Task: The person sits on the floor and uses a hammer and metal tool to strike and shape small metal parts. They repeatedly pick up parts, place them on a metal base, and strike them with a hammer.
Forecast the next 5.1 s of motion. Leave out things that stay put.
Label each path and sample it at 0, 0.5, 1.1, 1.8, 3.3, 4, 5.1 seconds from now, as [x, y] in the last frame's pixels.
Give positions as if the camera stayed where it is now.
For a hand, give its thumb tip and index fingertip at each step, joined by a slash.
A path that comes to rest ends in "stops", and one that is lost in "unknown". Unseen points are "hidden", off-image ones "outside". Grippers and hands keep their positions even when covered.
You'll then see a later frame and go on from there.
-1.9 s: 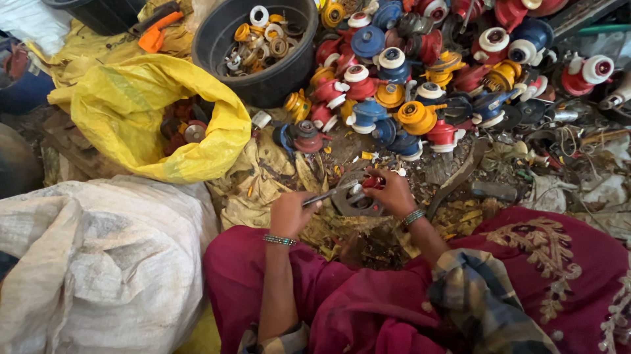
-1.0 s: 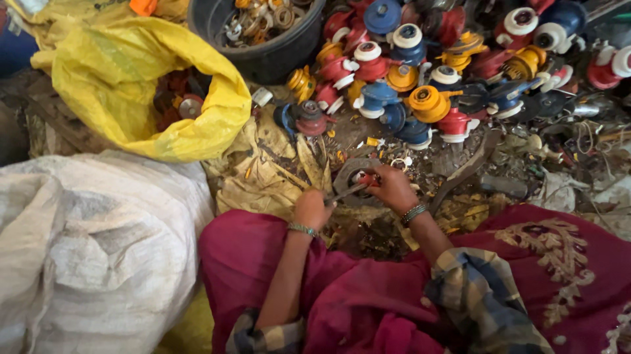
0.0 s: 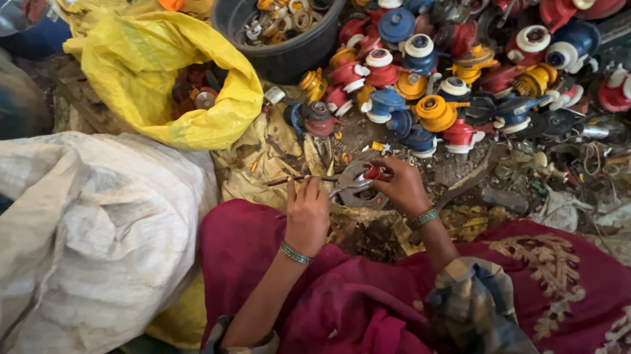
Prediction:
metal pliers: [325, 184] [320, 190] [281, 237] [265, 241] [291, 169] [304, 163] [305, 176]
ball-peen hammer with wooden handle: [504, 202] [504, 202] [504, 202] [504, 202] hidden [515, 204] [424, 138]
small red gas regulator part: [374, 172] [362, 178] [319, 221] [301, 224] [316, 160] [312, 187] [317, 194]
left hand: [326, 197]/[323, 189] [318, 206]/[315, 198] [282, 255]/[276, 252] [268, 251]/[257, 227] [290, 170]/[289, 172] [312, 165]/[311, 167] [320, 182]/[318, 177]
right hand: [372, 183]/[370, 162] [364, 189]/[364, 162] [327, 236]/[319, 205] [312, 237]/[306, 214] [453, 192]/[463, 168] [491, 233]/[503, 225] [418, 109]/[425, 105]

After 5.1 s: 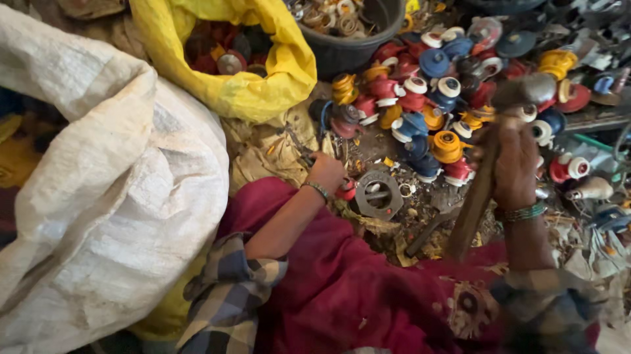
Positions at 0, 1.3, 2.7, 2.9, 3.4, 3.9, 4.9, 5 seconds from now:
metal pliers: [320, 167] [323, 170] [319, 170] [297, 148] [310, 108] [277, 87] [311, 111] [320, 116]
ball-peen hammer with wooden handle: [490, 162] [400, 187] [451, 174] [435, 184] [417, 202] [426, 200] stops
small red gas regulator part: [346, 189] [346, 185] hidden hidden hidden [287, 159] [334, 152] [360, 143]
left hand: [337, 177]/[332, 172] [334, 173]/[329, 171] [324, 168]/[322, 172] [294, 152]/[293, 152] [318, 115]/[309, 113] [276, 87]/[282, 76] [314, 119]/[311, 135] [321, 126]/[317, 142]
right hand: [495, 137]/[490, 135] [391, 202]/[402, 187] [440, 191]/[455, 173] [426, 194]/[438, 181] [414, 215]/[424, 203] [371, 187]/[375, 164] [333, 166]/[334, 153] [368, 160]/[358, 149]

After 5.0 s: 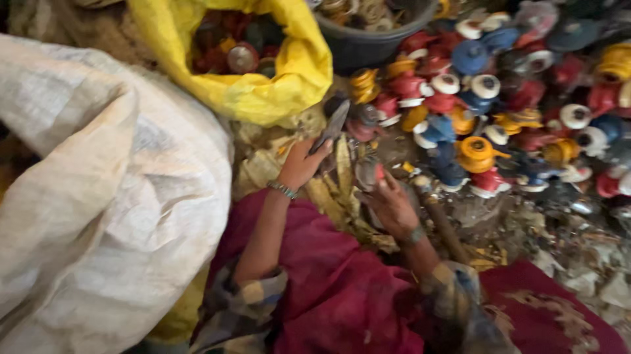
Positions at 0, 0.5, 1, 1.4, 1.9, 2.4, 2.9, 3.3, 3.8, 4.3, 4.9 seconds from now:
metal pliers: [329, 131] [364, 184] [367, 197] [366, 208] [369, 199] [368, 200] [366, 202] [364, 201] [366, 198] [367, 211] [366, 214]
small red gas regulator part: [371, 175] [432, 202] [430, 197] [424, 205] [429, 199] [425, 205] [416, 217] [417, 214] [420, 214] [417, 228] [417, 228]
left hand: [330, 143]/[325, 159] [364, 196]/[350, 199] [363, 210]/[348, 209] [365, 218]/[359, 212] [367, 205]/[352, 201] [364, 206]/[365, 195] [358, 208]/[368, 193] [362, 208]/[358, 193] [363, 207]/[357, 196] [356, 215]/[358, 206] [354, 218]/[359, 209]
right hand: [380, 181]/[371, 165] [433, 207]/[422, 190] [414, 213]/[427, 183] [406, 222]/[418, 187] [415, 211]/[428, 188] [404, 219]/[423, 187] [398, 231]/[408, 194] [400, 227]/[411, 192] [399, 227]/[415, 191] [397, 237]/[407, 201] [397, 238]/[404, 205]

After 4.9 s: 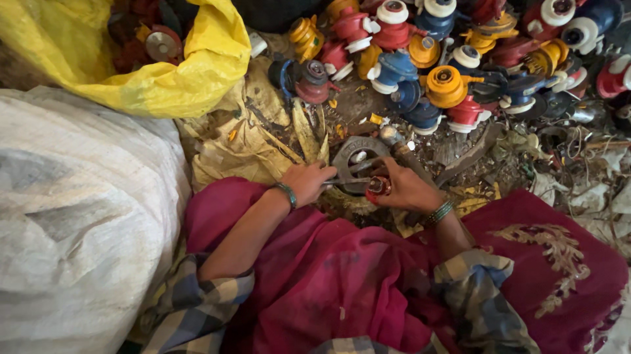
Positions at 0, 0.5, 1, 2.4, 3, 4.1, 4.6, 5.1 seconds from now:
metal pliers: [338, 180] [340, 183] [339, 191] [313, 166] [287, 150] [282, 155] [286, 156] [287, 160]
ball-peen hammer with wooden handle: [419, 175] [419, 175] [419, 175] [419, 175] [415, 172] [424, 148] [404, 164] [440, 165]
small red gas regulator part: [379, 188] [376, 187] [376, 179] [359, 167] [325, 171] [325, 166] [330, 165] [331, 163]
left hand: [327, 187]/[330, 176] [324, 186]/[334, 183] [332, 206]/[335, 192] [297, 166]/[294, 169] [294, 150]/[290, 151] [294, 153]/[294, 155] [296, 152]/[295, 154] [293, 158]/[292, 160]
right hand: [373, 199]/[375, 161] [370, 198]/[369, 164] [370, 192]/[375, 165] [379, 190]/[397, 146] [410, 194]/[421, 184] [404, 176]/[415, 159] [398, 183]/[412, 170] [426, 193]/[427, 182]

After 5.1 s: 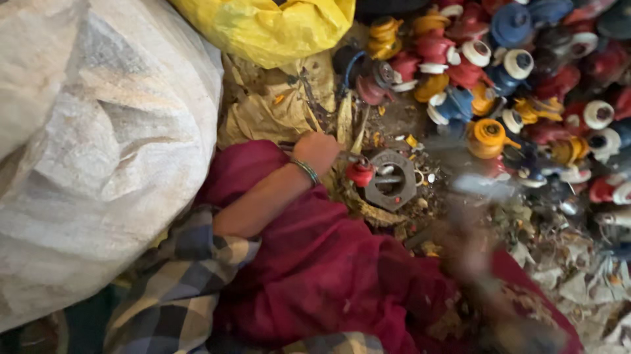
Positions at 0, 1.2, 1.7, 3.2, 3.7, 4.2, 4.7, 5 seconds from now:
ball-peen hammer with wooden handle: [468, 216] [440, 230] [452, 228] [452, 226] [433, 228] [440, 216] [429, 212] [420, 206]
small red gas regulator part: [360, 172] [333, 180] [390, 172] [387, 199] [369, 189] [361, 183] [365, 184] [365, 187]
left hand: [326, 153]/[323, 154] [330, 183]/[325, 173] [388, 185]/[384, 171] [387, 211]/[393, 188] [369, 201]/[367, 178] [362, 193]/[356, 173] [366, 195]/[365, 176] [368, 198]/[364, 178]
right hand: [445, 236]/[450, 227] [435, 216]/[440, 226] [439, 212]/[454, 202] [426, 211]/[426, 202] [421, 218]/[438, 220] [423, 220]/[438, 215] [413, 218]/[431, 208] [407, 213]/[425, 206]

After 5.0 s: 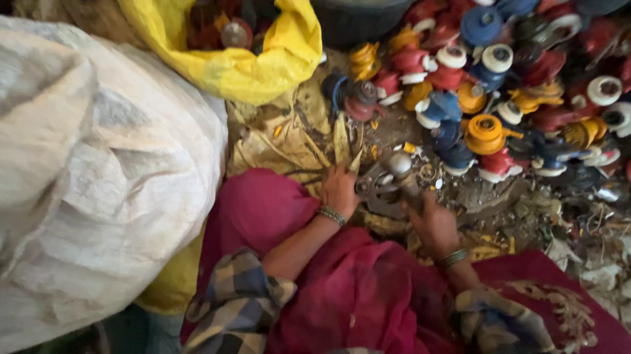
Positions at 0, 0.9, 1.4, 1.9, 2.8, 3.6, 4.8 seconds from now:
small red gas regulator part: [358, 186] [358, 185] [353, 184] [359, 185] [357, 185] [352, 178] [352, 174]
left hand: [363, 196]/[356, 178] [355, 195]/[358, 182] [361, 192]/[358, 181] [365, 191]/[351, 164] [366, 189]/[351, 162] [354, 171]/[356, 165] [348, 182]/[350, 162]

